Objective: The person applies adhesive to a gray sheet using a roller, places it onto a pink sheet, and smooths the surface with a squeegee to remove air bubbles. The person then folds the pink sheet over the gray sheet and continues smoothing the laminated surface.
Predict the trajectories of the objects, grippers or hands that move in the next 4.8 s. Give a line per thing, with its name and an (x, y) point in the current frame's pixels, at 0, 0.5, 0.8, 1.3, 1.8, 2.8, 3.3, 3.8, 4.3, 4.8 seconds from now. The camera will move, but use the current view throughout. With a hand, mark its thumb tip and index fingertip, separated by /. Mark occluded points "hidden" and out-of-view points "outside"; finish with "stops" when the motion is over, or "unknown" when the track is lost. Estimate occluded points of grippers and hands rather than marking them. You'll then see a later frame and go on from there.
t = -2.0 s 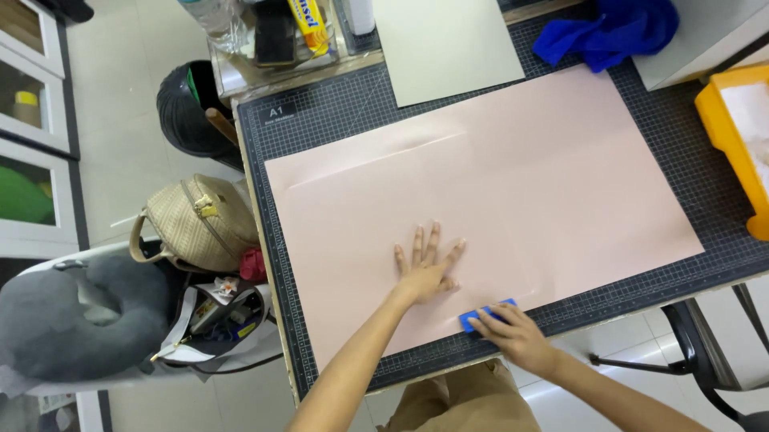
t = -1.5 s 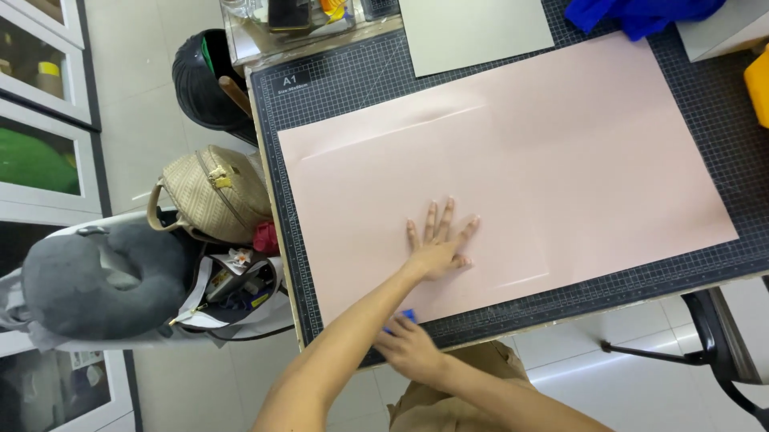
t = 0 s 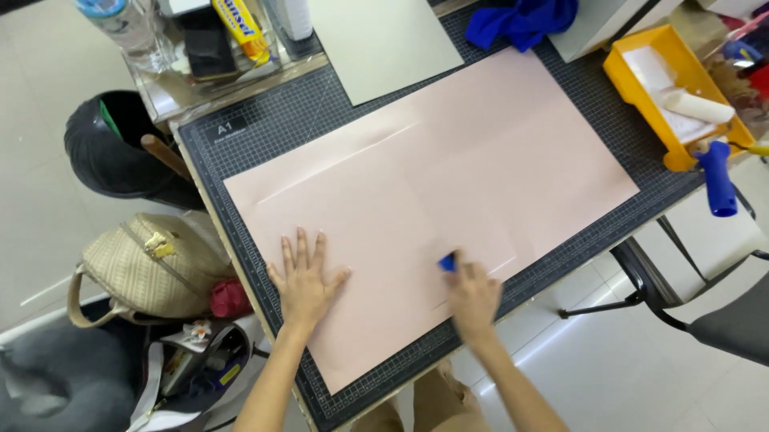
blue squeegee with black edge: (451, 263) (490, 238) (323, 277) (242, 198) (295, 256) (299, 328) (331, 391) (400, 305) (350, 316) (350, 336)
left hand: (350, 270)/(323, 235) (377, 289)/(374, 272) (315, 286)/(311, 280) (247, 212)/(221, 188) (306, 267)/(272, 249) (308, 337)/(277, 320) (338, 400)/(310, 378) (449, 375)/(418, 339) (370, 381)/(374, 360) (374, 380)/(376, 361)
right hand: (449, 275)/(457, 251) (495, 253)/(505, 226) (383, 283)/(371, 262) (376, 272)/(362, 248) (377, 273)/(364, 244) (373, 276)/(360, 246) (374, 276)/(362, 247) (399, 315)/(388, 277) (356, 306)/(341, 301) (358, 326)/(341, 325)

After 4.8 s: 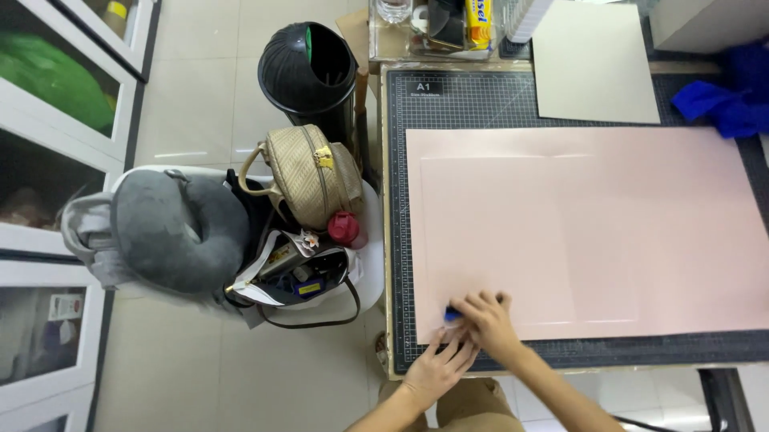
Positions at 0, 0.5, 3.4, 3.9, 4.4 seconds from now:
blue squeegee with black edge: (454, 314) (436, 281) (510, 267) (512, 285) (509, 262)
right hand: (465, 310)/(451, 300) (447, 286)/(433, 275) (517, 274)/(507, 255) (520, 293)/(513, 273) (522, 267)/(509, 249)

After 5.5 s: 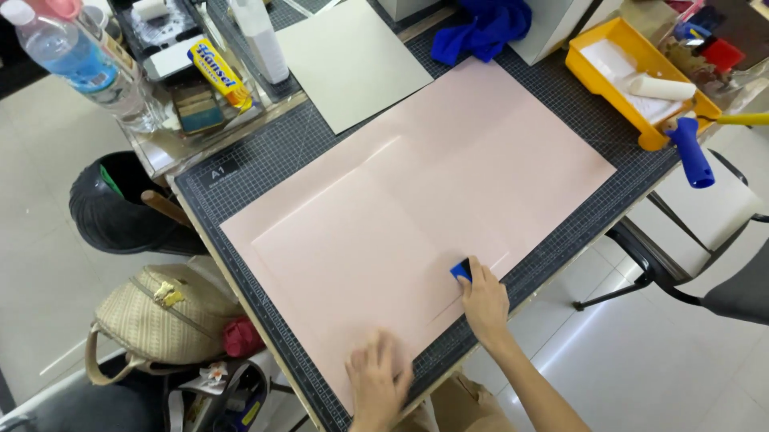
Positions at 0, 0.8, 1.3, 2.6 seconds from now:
blue squeegee with black edge: (463, 271) (444, 248) (390, 190) (464, 299)
left hand: (408, 360)/(388, 332) (361, 294)/(333, 263) stops
right hand: (461, 276)/(471, 258) (439, 255)/(452, 237) (390, 198)/(398, 179) (465, 313)/(462, 288)

